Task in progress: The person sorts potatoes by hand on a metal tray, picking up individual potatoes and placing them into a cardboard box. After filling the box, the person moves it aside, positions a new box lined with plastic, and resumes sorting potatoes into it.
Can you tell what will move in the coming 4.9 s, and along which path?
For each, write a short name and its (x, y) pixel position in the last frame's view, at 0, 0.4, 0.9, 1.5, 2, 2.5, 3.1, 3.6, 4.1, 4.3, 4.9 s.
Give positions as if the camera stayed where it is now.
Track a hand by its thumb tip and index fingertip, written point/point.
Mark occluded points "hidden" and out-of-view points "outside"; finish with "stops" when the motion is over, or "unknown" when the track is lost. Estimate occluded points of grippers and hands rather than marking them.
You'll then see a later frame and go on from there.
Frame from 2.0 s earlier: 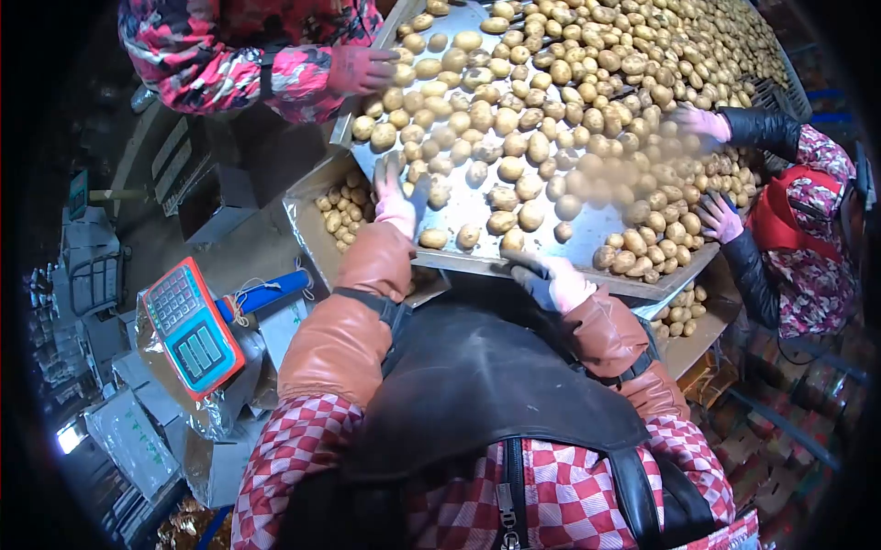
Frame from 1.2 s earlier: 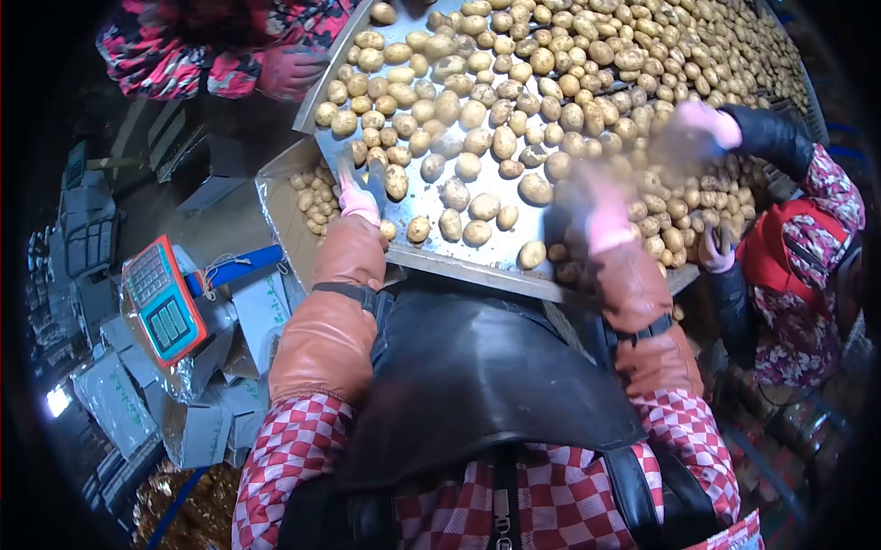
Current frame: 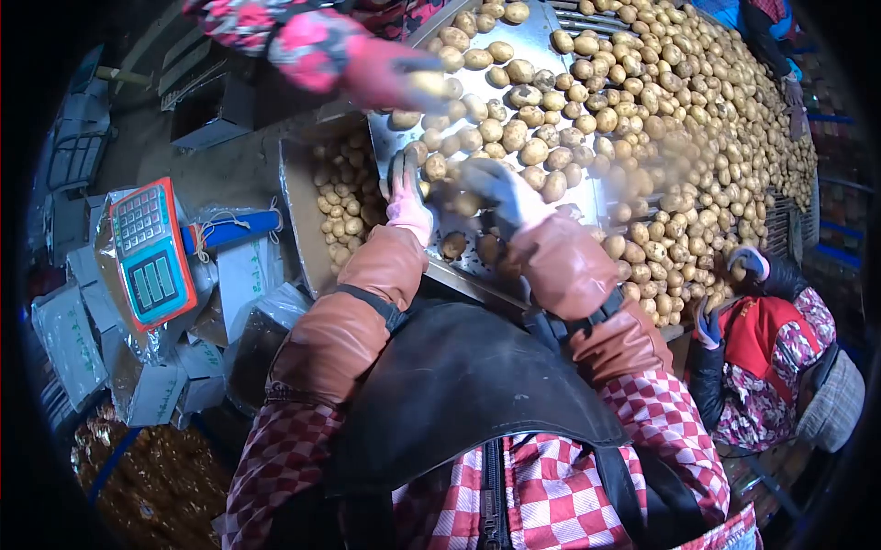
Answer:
large oblong potato: hidden hidden hidden hidden hidden (661, 305) (661, 305) (634, 275) (626, 291) (633, 302) (645, 398)
left hand: (435, 192)/(415, 157) (440, 181)/(413, 148) (447, 179)/(422, 148) (452, 182)/(425, 147) (454, 191)/(423, 159) (520, 191)/(521, 154) (646, 200)/(643, 190) (641, 278)/(638, 258) (642, 283)/(629, 269) (649, 281)/(627, 289) (604, 278)/(587, 277)
right hand: (472, 169)/(464, 168) (498, 115)/(493, 101) (508, 149)/(516, 116) (585, 256)/(604, 237) (589, 209)/(611, 195) (598, 259)/(614, 240) (641, 328)/(640, 304) (633, 302)/(626, 282) (621, 301)/(632, 279) (627, 317)/(642, 301) (667, 395)/(661, 386)

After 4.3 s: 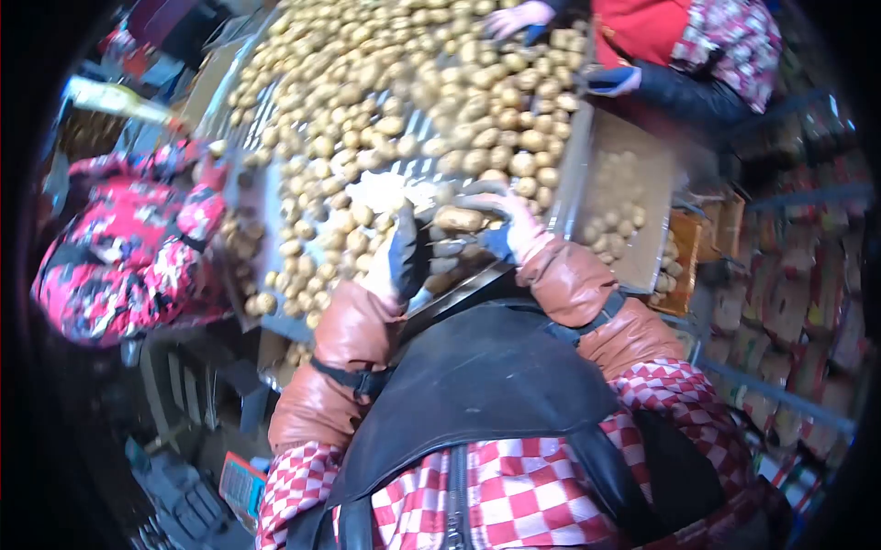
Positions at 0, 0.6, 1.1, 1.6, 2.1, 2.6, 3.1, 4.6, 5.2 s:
large oblong potato: (458, 219) (658, 214) hidden hidden hidden hidden hidden hidden hidden
handful of small potatoes: hidden hidden hidden (390, 293) (383, 275) (380, 269) (370, 270) hidden hidden
left hand: (411, 210)/(447, 216) (424, 238)/(436, 241) (435, 248)/(452, 246) (394, 269)/(407, 261) (393, 253)/(405, 238) (375, 232)/(403, 238) (372, 241)/(389, 226) (323, 294)/(315, 284) (360, 257)/(351, 248)
right hand: (474, 231)/(464, 207) (668, 186)/(659, 185) (525, 199)/(506, 191) (438, 199)/(438, 198) (505, 132)/(511, 114) (531, 125)/(535, 117) (476, 152)/(463, 121) (430, 152)/(414, 132) (469, 199)/(460, 179)

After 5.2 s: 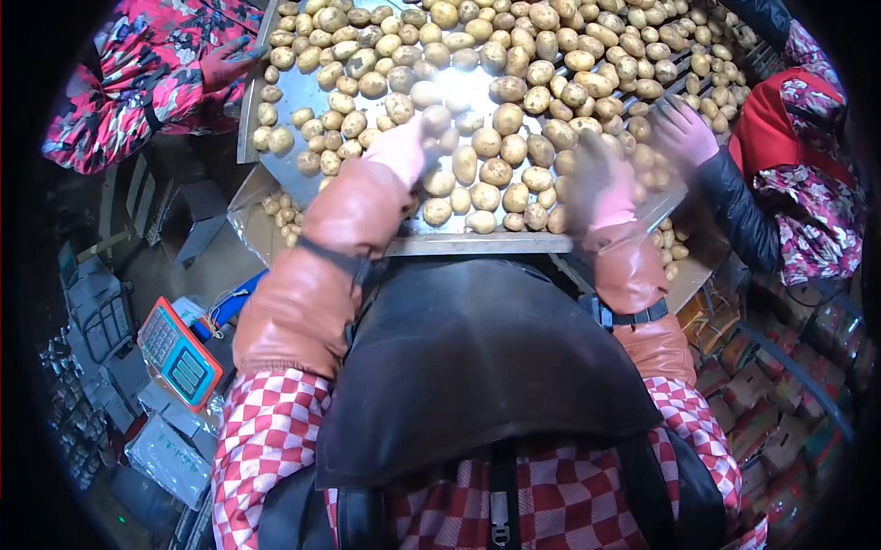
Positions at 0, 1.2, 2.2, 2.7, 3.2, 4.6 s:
left hand: (433, 145)/(425, 129) (386, 116)/(378, 117) (310, 259)/(306, 228) (326, 137)/(319, 115) (375, 76)/(375, 59) (455, 32)/(477, 42)
right hand: (578, 163)/(581, 139) (613, 199)/(592, 203) (375, 245)/(360, 210) (560, 150)/(575, 116) (537, 125)/(533, 105) (502, 58)/(508, 50)

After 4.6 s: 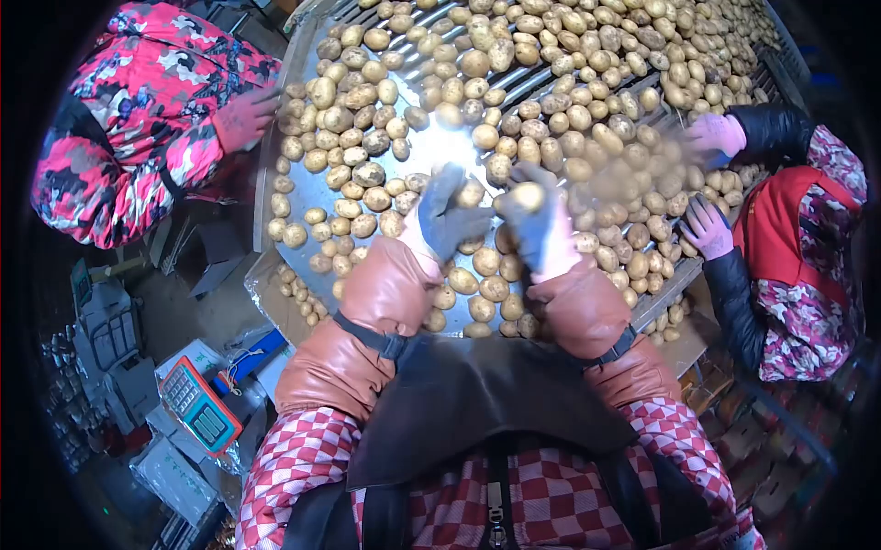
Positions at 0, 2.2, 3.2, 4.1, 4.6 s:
handful of small potatoes: (471, 197) (432, 228) hidden hidden hidden
handful of small potatoes: hidden (591, 114) (597, 176) (360, 327) hidden
left hand: (459, 167)/(481, 171) (462, 222)/(469, 204) (280, 303)/(291, 295) (332, 305)/(382, 284) (306, 327)/(314, 320)
right hand: (502, 204)/(511, 179) (592, 120)/(594, 96) (608, 184)/(595, 149) (421, 289)/(415, 253) (549, 273)/(547, 250)

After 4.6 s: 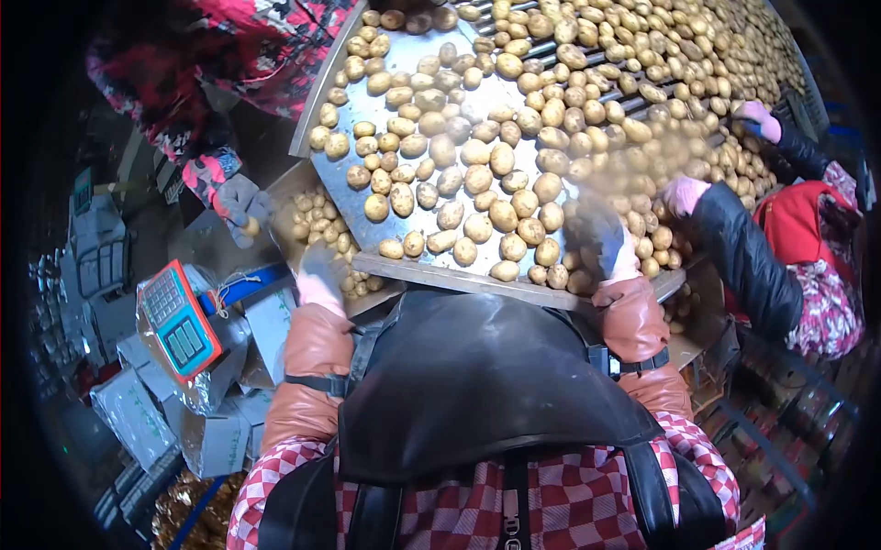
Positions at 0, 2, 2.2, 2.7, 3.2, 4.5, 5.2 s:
handful of small potatoes: hidden (545, 164) (537, 180) (537, 169) (533, 207) (426, 245) hidden
left hand: (323, 242)/(331, 241) (565, 176)/(566, 169) (559, 157)/(563, 152) (529, 119)/(568, 151) (538, 169)/(554, 189) (424, 225)/(438, 218) (452, 211)/(453, 190)
right hand: (593, 215)/(590, 199) (669, 177)/(680, 168) (678, 185)/(673, 175) (628, 183)/(636, 176) (555, 211)/(558, 182) (447, 219)/(441, 187) (574, 162)/(573, 148)

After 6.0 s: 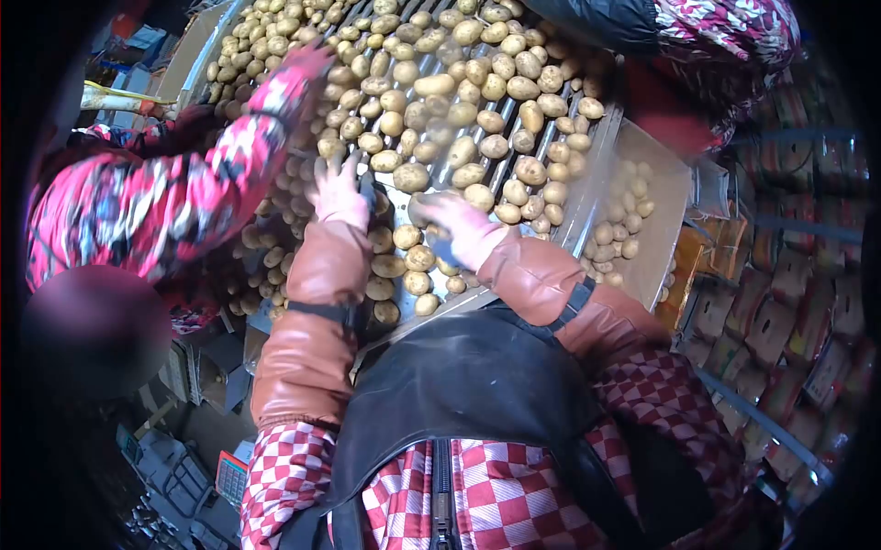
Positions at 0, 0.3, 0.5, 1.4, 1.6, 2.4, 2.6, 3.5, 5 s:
handful of small potatoes: hidden (432, 261) (427, 270) (434, 267) (423, 272) (345, 345) hidden hidden hidden
left hand: (377, 176)/(367, 155) (422, 214)/(443, 222) (437, 241)/(448, 256) (433, 259)/(451, 245) (418, 266)/(432, 243) (359, 345)/(345, 327) (292, 376)/(279, 365) (463, 278)/(459, 251) (471, 263)/(475, 219)
right hand: (443, 232)/(424, 211) (455, 190)/(444, 185) (495, 125)/(491, 111) (574, 140)/(577, 116) (595, 134)/(586, 121) (461, 244)/(454, 229) (512, 218)/(523, 223) (545, 232)/(533, 218) (713, 249)/(710, 233)

